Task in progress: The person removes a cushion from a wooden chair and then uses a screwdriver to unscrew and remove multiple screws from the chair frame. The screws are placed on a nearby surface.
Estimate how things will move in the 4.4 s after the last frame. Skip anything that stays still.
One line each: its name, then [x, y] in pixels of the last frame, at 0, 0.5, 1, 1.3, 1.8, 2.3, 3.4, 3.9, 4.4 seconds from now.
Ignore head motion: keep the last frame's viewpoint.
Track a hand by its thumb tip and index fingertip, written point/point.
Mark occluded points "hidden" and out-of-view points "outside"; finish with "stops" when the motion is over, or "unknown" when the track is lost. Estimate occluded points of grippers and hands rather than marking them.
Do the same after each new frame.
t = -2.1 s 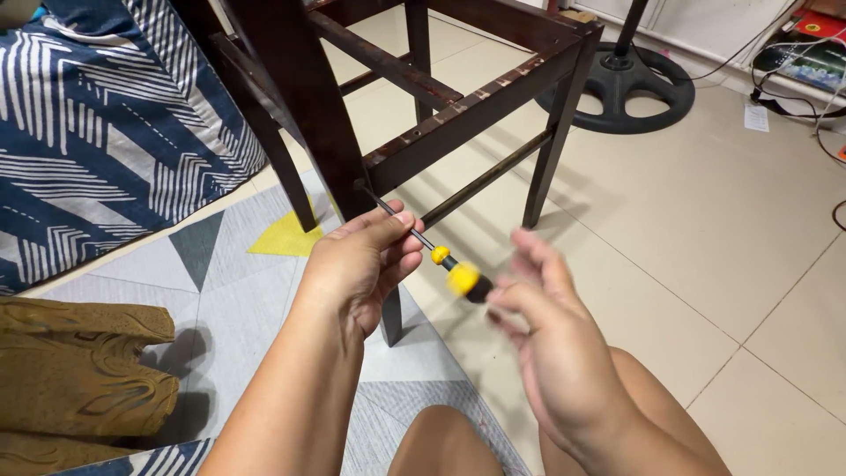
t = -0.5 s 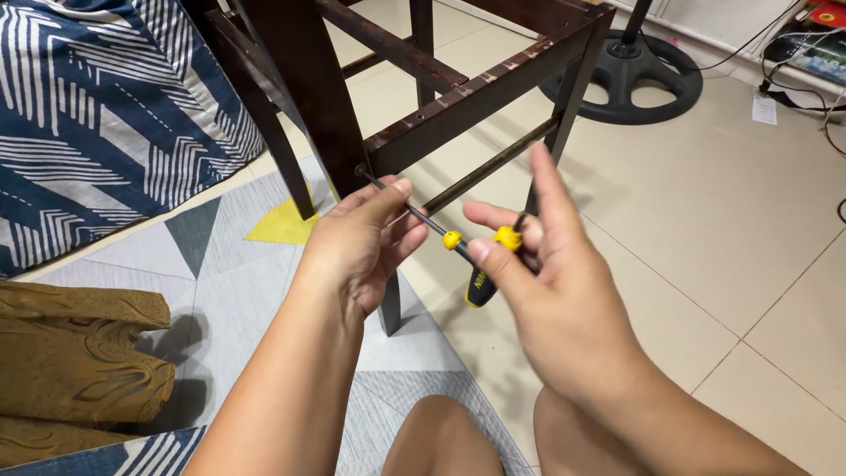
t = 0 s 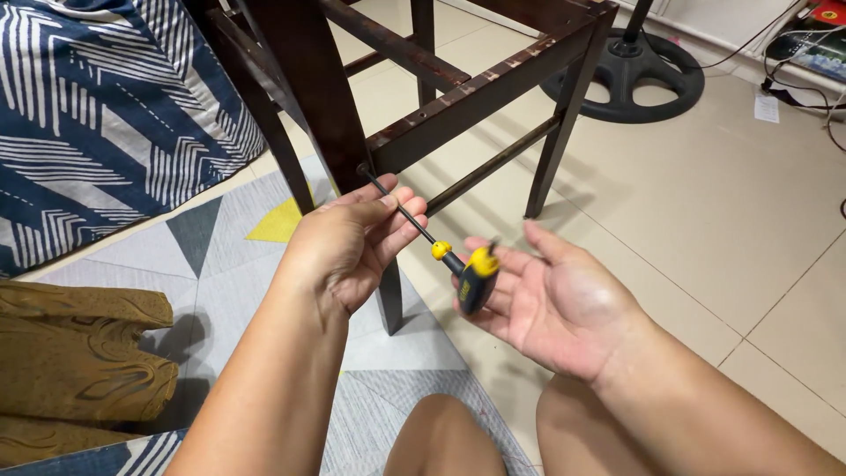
black and yellow T-handle hex key: [442, 250] [441, 252] [441, 263] [436, 264] [447, 255] [446, 253] [449, 262] [437, 278] [434, 272]
left hand: [388, 199]/[394, 181] [381, 199]/[394, 176] [277, 165]/[333, 174] [293, 153]/[335, 159] [317, 116]/[348, 154] [300, 79]/[326, 139] [360, 181]/[376, 179] [355, 176]/[373, 179] [354, 163]/[372, 166]
right hand: [525, 222]/[468, 243] [427, 205]/[396, 228] [405, 233]/[405, 241] [407, 209]/[395, 227] [403, 221]/[410, 224] [405, 210]/[404, 215] [404, 227]/[404, 214] [397, 230]/[405, 225] [411, 207]/[399, 217]

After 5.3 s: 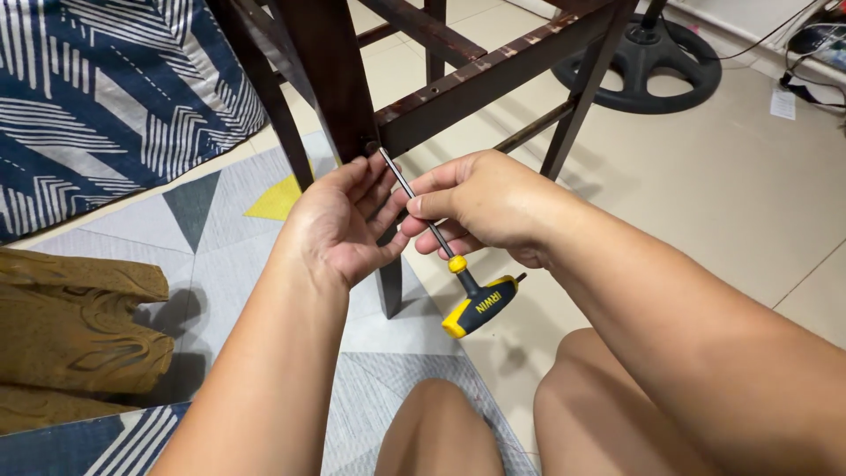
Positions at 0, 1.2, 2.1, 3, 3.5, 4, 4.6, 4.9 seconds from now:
black and yellow T-handle hex key: [457, 264] [483, 243] [500, 251] [482, 253] [461, 250] [449, 250] [435, 230] [424, 243]
left hand: [361, 153]/[386, 154] [358, 142]/[377, 141] [369, 129]/[387, 154] [355, 152]/[380, 148] [362, 144]/[382, 148] [381, 156]/[393, 174] [369, 157]/[389, 153] [398, 155]/[391, 176]
right hand: [417, 203]/[401, 206] [439, 176]/[417, 187] [443, 187]/[426, 199] [428, 191]/[416, 197] [407, 189]/[395, 197] [391, 193]/[403, 198] [431, 197]/[410, 219] [417, 209]/[406, 225]

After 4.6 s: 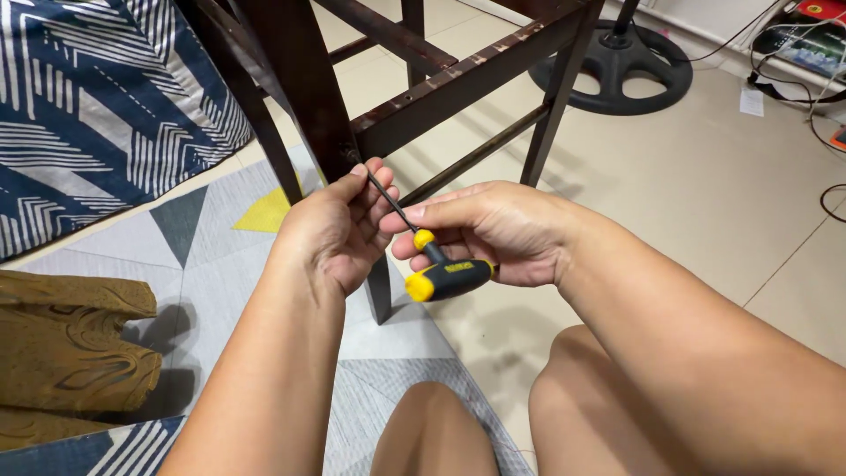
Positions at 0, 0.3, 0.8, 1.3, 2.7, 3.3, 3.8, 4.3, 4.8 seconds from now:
black and yellow T-handle hex key: [424, 239] [414, 253] [427, 245] [433, 234] [442, 261] [461, 226] [446, 237] [409, 188] [242, 414]
long brass-coloured screw: [352, 155] [352, 155] [352, 155] [352, 155] [342, 156] [350, 168] [381, 168] [353, 152] [33, 214]
left hand: [357, 170]/[376, 166] [385, 168]/[379, 188] [368, 173]/[391, 168] [364, 177]/[377, 170] [325, 160]/[350, 161] [366, 187]/[374, 189] [379, 197]/[377, 174] [353, 172]/[363, 172] [31, 270]/[44, 228]
right hand: [418, 208]/[398, 229] [405, 220]/[395, 236] [414, 212]/[394, 234] [452, 197]/[405, 218] [414, 229]/[401, 246] [423, 191]/[410, 210] [400, 195]/[399, 215] [376, 194]/[375, 222] [83, 269]/[112, 318]

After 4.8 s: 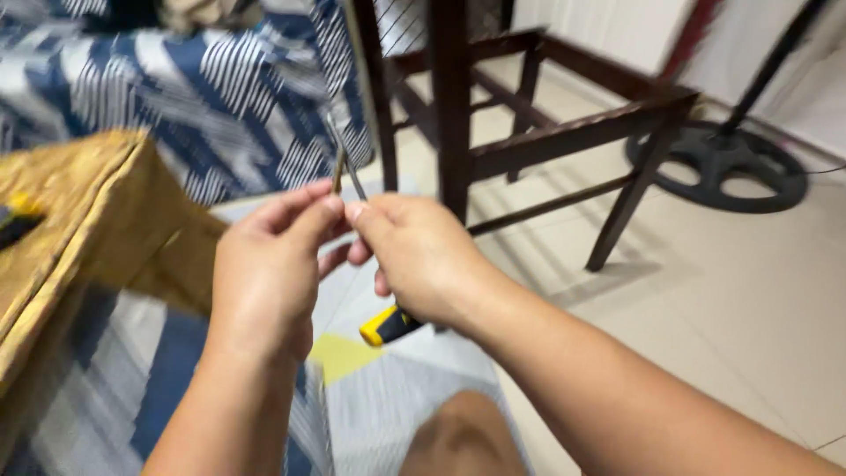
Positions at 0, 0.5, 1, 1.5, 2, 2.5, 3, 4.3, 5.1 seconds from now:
black and yellow T-handle hex key: [390, 321] [89, 439] outside outside [14, 390] [319, 247] [589, 236] [519, 242] [543, 243]
dark wooden chair frame: [542, 143] [542, 143] [542, 143] [542, 143] [542, 143] [542, 143] [542, 143] [511, 172] [535, 175]
long brass-coloured screw: [338, 172] outside outside outside outside hidden hidden hidden hidden
left hand: [333, 197]/[334, 181] outside outside outside outside [68, 152]/[63, 166] [399, 191]/[388, 149] [449, 206]/[430, 173] [444, 196]/[419, 175]
right hand: [356, 204]/[345, 238] outside outside outside outside/[34, 445] [322, 235]/[286, 250] [590, 180]/[562, 175] [515, 173]/[525, 193] [554, 194]/[518, 205]

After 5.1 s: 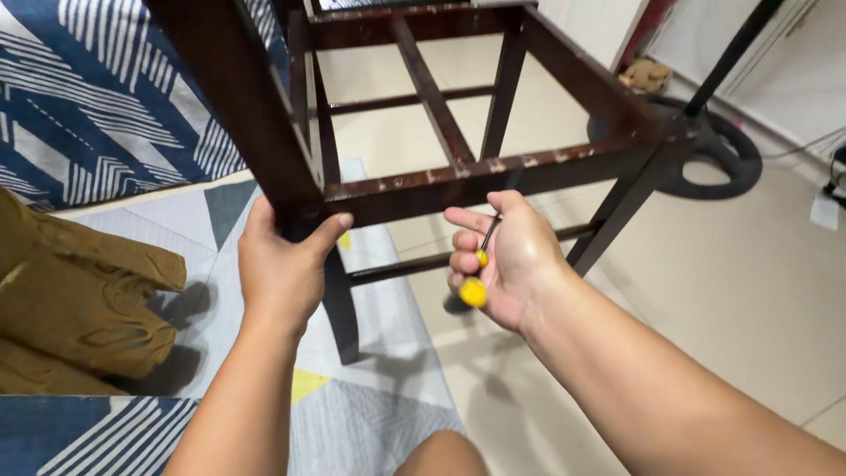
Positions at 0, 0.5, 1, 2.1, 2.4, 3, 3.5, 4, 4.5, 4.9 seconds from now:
black and yellow T-handle hex key: [481, 258] [586, 257] [675, 262] [688, 250] [685, 245] [655, 194] [651, 170] [690, 245] [675, 252] [680, 251]
dark hex-socket screw: hidden hidden [654, 159] [654, 159] [654, 159] [645, 162] [643, 154] [653, 151] [622, 157] [645, 154]
left hand: [348, 215]/[314, 189] [469, 255]/[456, 242] [664, 198]/[632, 180] [655, 196]/[640, 186] [644, 193]/[629, 176] [599, 203]/[623, 128] [652, 180]/[656, 195] [652, 186]/[651, 197] [655, 194]/[652, 195] [643, 197]/[645, 182]
right hand: [490, 195]/[448, 211] [576, 213]/[543, 214] [672, 217]/[639, 195] [677, 209]/[640, 195] [676, 208]/[638, 193] [673, 216]/[647, 206] [678, 217]/[665, 199] [724, 248]/[723, 229] [746, 278]/[733, 262] [741, 257]/[684, 252]

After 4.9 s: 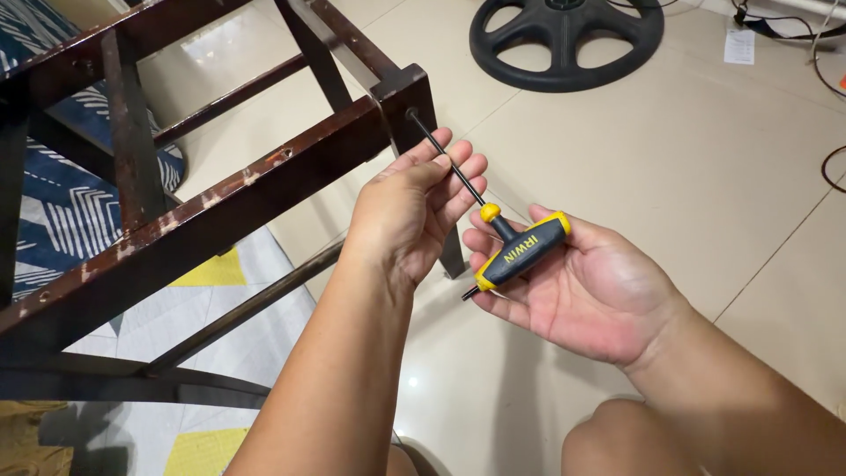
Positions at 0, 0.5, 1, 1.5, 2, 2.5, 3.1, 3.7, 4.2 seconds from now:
black and yellow T-handle hex key: [490, 213] [511, 203] [509, 213] [500, 209] [497, 210] [496, 202] [475, 212] [477, 210] [487, 211]
left hand: [438, 161]/[448, 137] [451, 156]/[451, 147] [461, 154]/[461, 139] [450, 151]/[452, 137] [443, 147]/[445, 141] [440, 148]/[444, 134] [443, 136]/[444, 141] [425, 135]/[449, 127] [440, 141]/[448, 142]
right hand: [544, 204]/[483, 219] [602, 121]/[546, 155] [523, 196]/[488, 203] [507, 187]/[481, 203] [515, 137]/[471, 187] [540, 190]/[489, 188] [498, 188]/[479, 196] [498, 191]/[462, 204] [499, 189]/[470, 206]

